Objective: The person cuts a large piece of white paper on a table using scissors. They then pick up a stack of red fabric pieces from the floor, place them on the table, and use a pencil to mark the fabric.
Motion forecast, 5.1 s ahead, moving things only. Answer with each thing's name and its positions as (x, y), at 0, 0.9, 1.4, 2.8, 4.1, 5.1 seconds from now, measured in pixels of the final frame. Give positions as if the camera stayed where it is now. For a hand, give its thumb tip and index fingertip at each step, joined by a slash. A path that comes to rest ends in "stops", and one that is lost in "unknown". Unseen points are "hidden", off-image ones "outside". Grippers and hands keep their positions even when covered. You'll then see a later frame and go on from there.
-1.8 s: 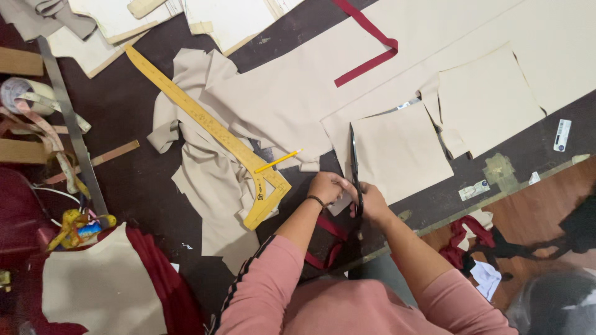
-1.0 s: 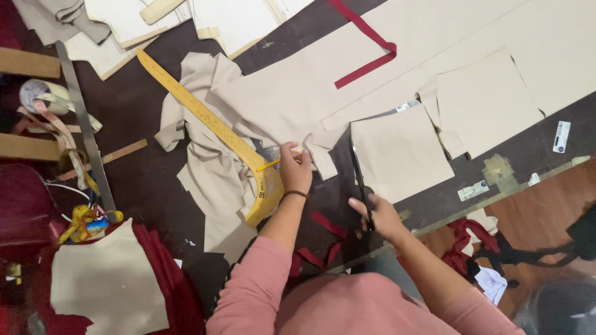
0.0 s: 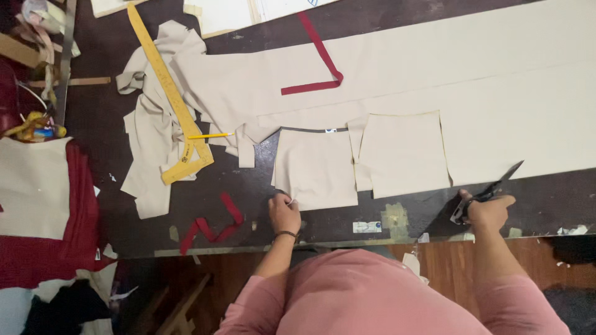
black tailor's scissors: (486, 194) (483, 209) (483, 209) hidden hidden hidden
beige cut fabric panel: (317, 168) (306, 173) (298, 194) hidden hidden hidden
beige cut fabric panel: (406, 154) (396, 172) (333, 153) (16, 190) hidden hidden
folded stack of maroon fabric pieces: (74, 200) (74, 200) (74, 200) (51, 217) (14, 214) (289, 194)
left hand: (293, 202)/(290, 203) (296, 206)/(288, 209) (296, 213)/(295, 208) (102, 226)/(118, 234) (18, 224)/(11, 223) (233, 223)/(230, 211)
right hand: (463, 191)/(496, 203) (410, 172)/(407, 167) (334, 187)/(323, 182) (74, 226)/(50, 216) (56, 222)/(84, 214) (290, 219)/(312, 203)

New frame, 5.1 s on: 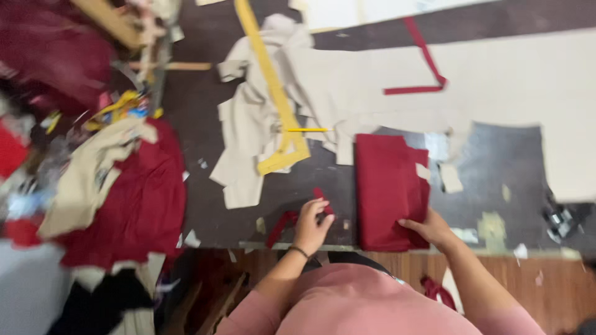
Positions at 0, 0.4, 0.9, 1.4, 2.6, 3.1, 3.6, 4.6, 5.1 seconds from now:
crumpled maroon and beige garment: (121, 191) (121, 191) (142, 181) outside hidden hidden hidden hidden hidden
left hand: (331, 215)/(327, 202) (254, 244)/(254, 240) (171, 208)/(137, 197) outside outside outside outside outside (400, 322)/(399, 327)
right hand: (395, 218)/(411, 205) (429, 177)/(450, 203) (402, 206)/(411, 211) (311, 192)/(320, 195) (326, 324)/(336, 309) outside outside/(365, 333) (330, 294)/(315, 288) unknown

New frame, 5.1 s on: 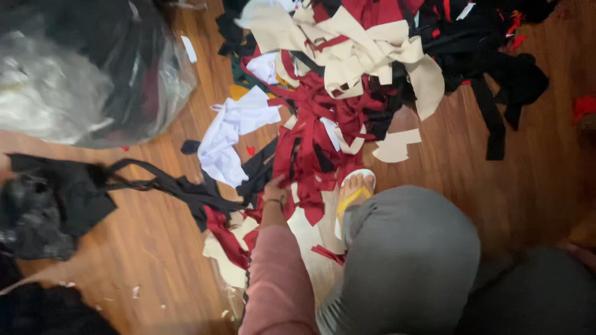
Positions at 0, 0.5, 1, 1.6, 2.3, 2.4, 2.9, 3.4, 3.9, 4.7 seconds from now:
left hand: (286, 189)/(283, 175) (315, 150)/(309, 151) (286, 138)/(293, 133) unknown

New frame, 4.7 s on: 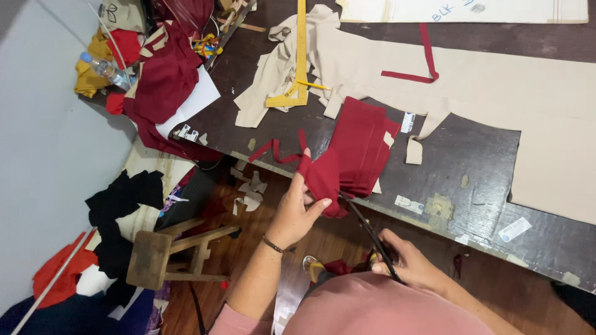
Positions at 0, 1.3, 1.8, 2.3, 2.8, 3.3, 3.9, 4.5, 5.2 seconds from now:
black tailor's scissors: (372, 237) (336, 239) (338, 224) (337, 204) (325, 197) (311, 197) (274, 187) (481, 189) (473, 166)
long maroon fabric strip: (322, 180) (310, 204) (285, 201) (224, 152) (202, 145) (210, 180) (268, 268) (292, 238) (348, 156)
left hand: (328, 200)/(304, 150) (323, 226)/(295, 174) (300, 211)/(267, 165) (250, 169)/(189, 113) (222, 153)/(162, 100) (229, 200)/(207, 127) outside/(305, 290) (283, 248)/(268, 262) (292, 139)/(291, 144)
right hand: (372, 267)/(380, 255) (347, 265)/(363, 259) (348, 255)/(353, 241) (350, 233)/(370, 199) (340, 219)/(360, 185) (317, 215)/(334, 178) (282, 208)/(297, 191) (471, 212)/(496, 214) (428, 176)/(427, 179)

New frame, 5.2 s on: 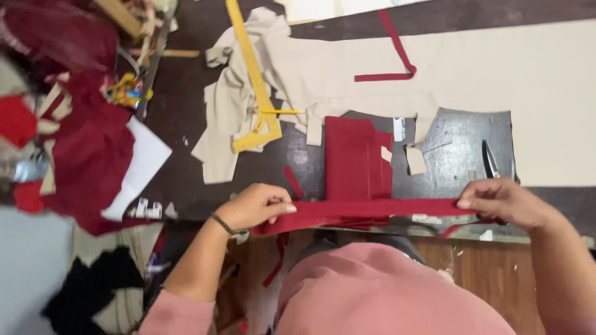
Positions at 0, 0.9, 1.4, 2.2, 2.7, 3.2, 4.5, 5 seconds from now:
folded stack of maroon fabric pieces: (358, 167) (356, 178) (356, 182) (349, 185) (349, 189) (356, 188) (373, 185) (373, 185)
long maroon fabric strip: (363, 209) (355, 189) (353, 193) (352, 177) (391, 203) (337, 129) (354, 194) (351, 180)
left hand: (293, 209)/(293, 213) (326, 185)/(318, 188) (322, 191)/(320, 195) (344, 169)/(347, 167) (337, 167)/(339, 178) (365, 180)/(358, 191) (321, 177)/(321, 174) (355, 194)/(355, 186)
right hand: (456, 209)/(455, 210) (386, 193)/(393, 190) (383, 196)/(380, 194) (377, 187)/(364, 184) (417, 221)/(423, 221) (342, 147)/(347, 123) (395, 213)/(409, 221) (354, 186)/(359, 192)

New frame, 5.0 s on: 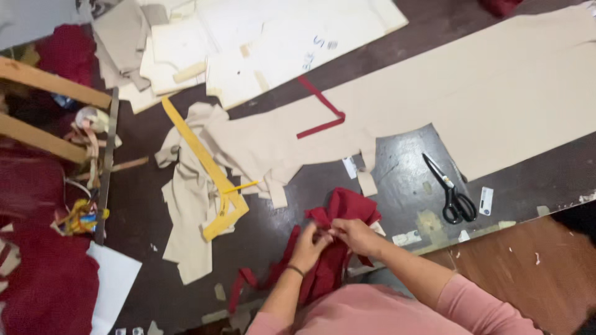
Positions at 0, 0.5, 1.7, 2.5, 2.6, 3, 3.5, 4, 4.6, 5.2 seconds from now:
folded stack of maroon fabric pieces: (333, 237) (333, 237) (333, 237) (333, 237) (333, 237) (333, 237) (333, 237) (333, 237) (333, 237) (346, 227)
long maroon fabric strip: (326, 226) (323, 229) (326, 204) (326, 215) (327, 221) (329, 222) (331, 225) (335, 222) (336, 223) (344, 206)
left hand: (334, 238)/(332, 230) (328, 233)/(326, 241) (336, 229)/(335, 240) (342, 239)/(337, 237) (341, 241)/(341, 236) (339, 237)/(339, 234) (345, 244)/(340, 245) (346, 253)/(342, 255) (344, 257)/(339, 259) (345, 265)/(342, 261)
right hand: (330, 231)/(337, 235) (351, 246)/(358, 245) (343, 218)/(342, 212) (345, 237)/(346, 233) (344, 237)/(343, 233) (345, 239)/(344, 240) (348, 245)/(346, 240) (354, 242)/(353, 235) (356, 238)/(356, 232) (359, 208)/(360, 208)

